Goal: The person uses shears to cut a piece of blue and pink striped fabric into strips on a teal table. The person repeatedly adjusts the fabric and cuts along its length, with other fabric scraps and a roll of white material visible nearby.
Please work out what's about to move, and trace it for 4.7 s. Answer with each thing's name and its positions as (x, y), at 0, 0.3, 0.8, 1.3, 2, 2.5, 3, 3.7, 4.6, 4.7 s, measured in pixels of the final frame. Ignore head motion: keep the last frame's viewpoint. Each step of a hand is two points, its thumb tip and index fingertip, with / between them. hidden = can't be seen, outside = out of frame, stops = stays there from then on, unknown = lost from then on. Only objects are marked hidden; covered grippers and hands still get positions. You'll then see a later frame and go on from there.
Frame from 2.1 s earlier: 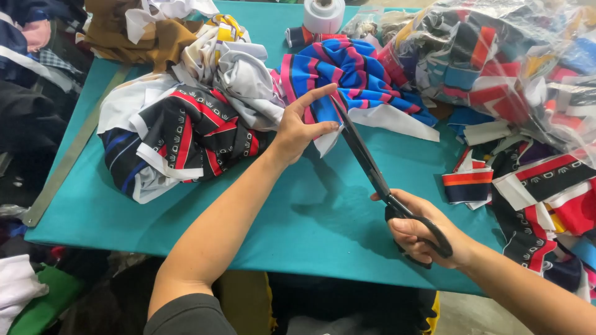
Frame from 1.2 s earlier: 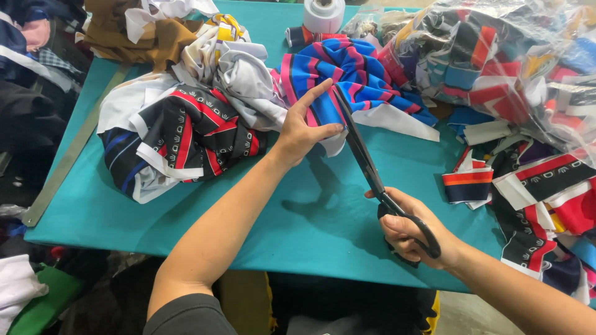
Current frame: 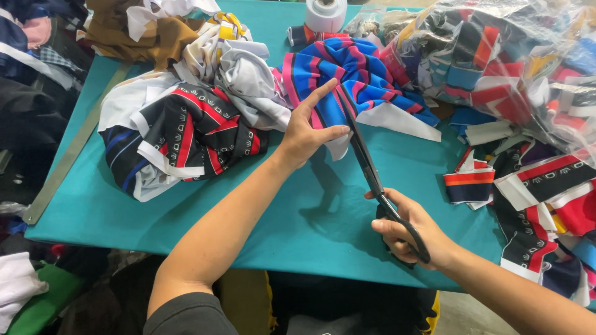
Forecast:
black-handled fabric shears: (374, 182) (375, 183) (373, 183) (370, 181) (371, 180) (371, 181) (372, 183) (373, 183) (415, 201) (433, 189)
left hand: (350, 129)/(334, 76) (352, 132)/(336, 77) (346, 120)/(337, 79) (349, 130)/(336, 76) (356, 135)/(336, 77) (353, 134)/(334, 75) (353, 137)/(333, 77) (353, 142)/(332, 77) (307, 94)/(324, 87) (314, 98)/(327, 89)
right hand: (373, 224)/(364, 200) (376, 224)/(365, 200) (373, 228)/(363, 198) (394, 228)/(366, 185) (389, 225)/(369, 184) (381, 221)/(371, 185) (379, 222)/(370, 186) (376, 223)/(371, 186) (435, 261)/(428, 197) (441, 254)/(451, 179)

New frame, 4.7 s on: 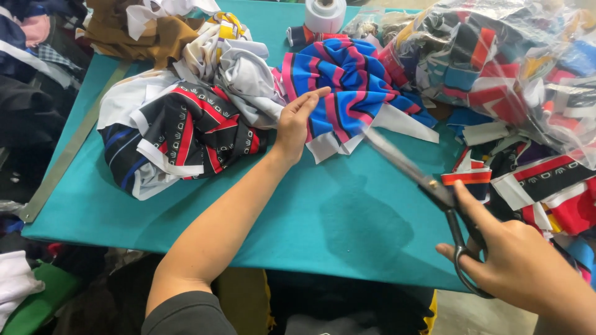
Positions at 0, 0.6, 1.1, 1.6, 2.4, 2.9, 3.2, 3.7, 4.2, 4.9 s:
black-handled fabric shears: (434, 187) (413, 110) (375, 93) (377, 77) (362, 89) (384, 83) (416, 71) (404, 97) (383, 84) (368, 96)
blue and pink striped fabric: (344, 87) (343, 87) (338, 88) (337, 88) (339, 87) (338, 86) (344, 88) (347, 99) (344, 98) (343, 93)
left hand: (315, 97)/(328, 88) (342, 129)/(345, 91) (338, 121)/(350, 99) (341, 126)/(358, 103) (347, 132)/(350, 117) (334, 115)/(344, 108) (351, 135)/(359, 118) (356, 141)/(366, 129) (346, 131)/(364, 123) (325, 129)/(343, 107)
right hand: (442, 251)/(452, 177) (401, 171)/(418, 125) (354, 148)/(384, 112) (363, 133)/(382, 96) (351, 139)/(371, 104) (386, 129)/(400, 91) (414, 125)/(424, 75) (422, 148)/(408, 108) (389, 128)/(400, 90) (368, 140)/(380, 106)

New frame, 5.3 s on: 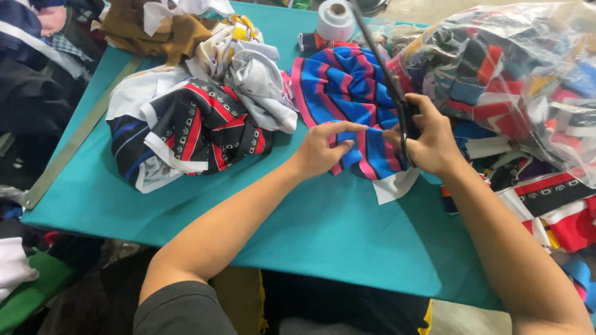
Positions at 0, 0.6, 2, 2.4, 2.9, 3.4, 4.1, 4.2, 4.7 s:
black-handled fabric shears: (397, 95) (385, 100) (406, 111) (410, 89) (398, 112) (396, 119) (403, 119) (401, 121) (426, 113)
blue and pink striped fabric: (346, 102) (350, 100) (351, 107) (350, 105) (353, 107) (352, 110) (361, 127) (364, 129) (366, 139)
left hand: (350, 143)/(367, 126) (353, 140)/(366, 135) (350, 153)/(368, 139) (350, 153)/(368, 133) (348, 154)/(368, 135) (344, 164)/(375, 140) (342, 208)/(350, 209) (334, 222)/(336, 218) (372, 127)/(367, 98)
right hand: (383, 135)/(400, 99) (377, 148)/(394, 121) (392, 147)/(414, 111) (393, 134)/(416, 94) (387, 159)/(406, 124) (388, 160)/(405, 123) (395, 161)/(414, 126) (394, 163)/(410, 127) (403, 155)/(431, 123)

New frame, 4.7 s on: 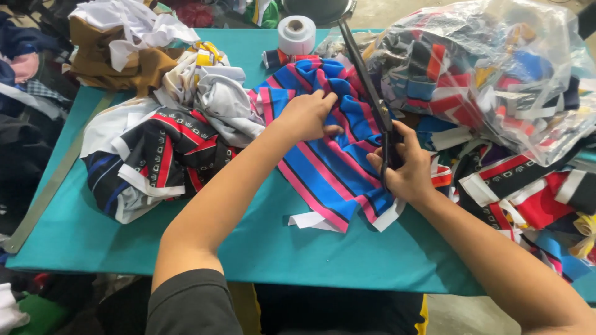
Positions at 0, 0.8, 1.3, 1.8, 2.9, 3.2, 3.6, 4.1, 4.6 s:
blue and pink striped fabric: (335, 143) (325, 133) (326, 130) (325, 129) (325, 123) stops
left hand: (339, 131)/(331, 105) (293, 113)/(288, 110) (311, 163)/(287, 162) (298, 157)/(284, 143) (330, 173)/(326, 141) (321, 156)/(324, 152) (331, 154)/(325, 150) (329, 156)/(327, 122) (316, 148)/(325, 119)

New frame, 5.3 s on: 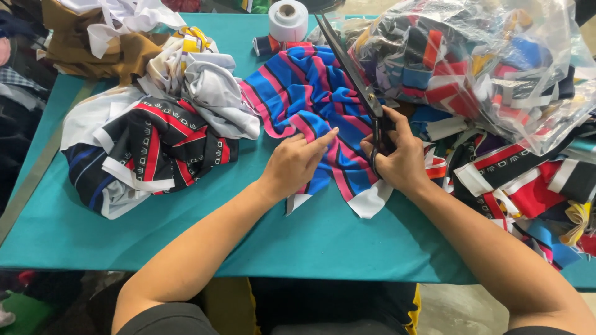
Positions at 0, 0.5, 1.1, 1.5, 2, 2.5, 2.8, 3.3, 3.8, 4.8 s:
black-handled fabric shears: (372, 102) (384, 92) (350, 121) (359, 112) (360, 111) (365, 106) (363, 106) (368, 105) (363, 122) (365, 121)
left hand: (323, 149)/(337, 132) (338, 170)/(344, 133) (303, 132)/(315, 113) (321, 146)/(330, 133) (332, 145)/(339, 115) (319, 134)/(311, 100) (321, 133)/(322, 103) (313, 139)/(335, 129) (322, 128)/(325, 104) (346, 152)/(354, 135)
right hand: (363, 144)/(380, 108) (369, 135)/(393, 100) (352, 157)/(365, 122) (358, 150)/(373, 113) (361, 149)/(376, 112) (360, 145)/(378, 109) (360, 146)/(377, 108) (361, 145)/(383, 101) (368, 174)/(359, 141) (396, 164)/(358, 134)

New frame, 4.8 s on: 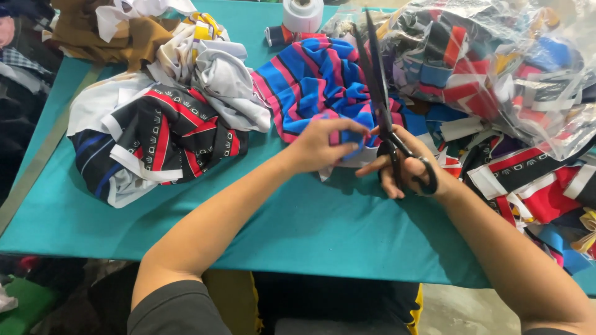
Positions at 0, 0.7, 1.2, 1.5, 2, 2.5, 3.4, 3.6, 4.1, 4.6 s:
black-handled fabric shears: (383, 117) (358, 123) (416, 89) (393, 112) (381, 138) (390, 150) (363, 153) (360, 151) (349, 154) (351, 154)
blue and pink striped fabric: (326, 99) (334, 95) (333, 99) (330, 97) (334, 95) (336, 93) stops
left hand: (360, 148)/(369, 130) (340, 119)/(341, 100) (338, 124)/(350, 118) (337, 135)/(351, 122) (311, 101)/(318, 78) (304, 98)/(308, 74) (305, 89)/(307, 66) (305, 95)/(304, 66) (316, 102)/(304, 61) (328, 109)/(312, 62)
right hand: (415, 162)/(373, 130) (352, 170)/(371, 126) (388, 135)/(426, 99) (406, 163)/(383, 130) (436, 149)/(376, 141) (440, 161)/(385, 159) (395, 174)/(358, 158) (390, 173)/(356, 157) (370, 184)/(346, 164) (365, 188)/(343, 171)

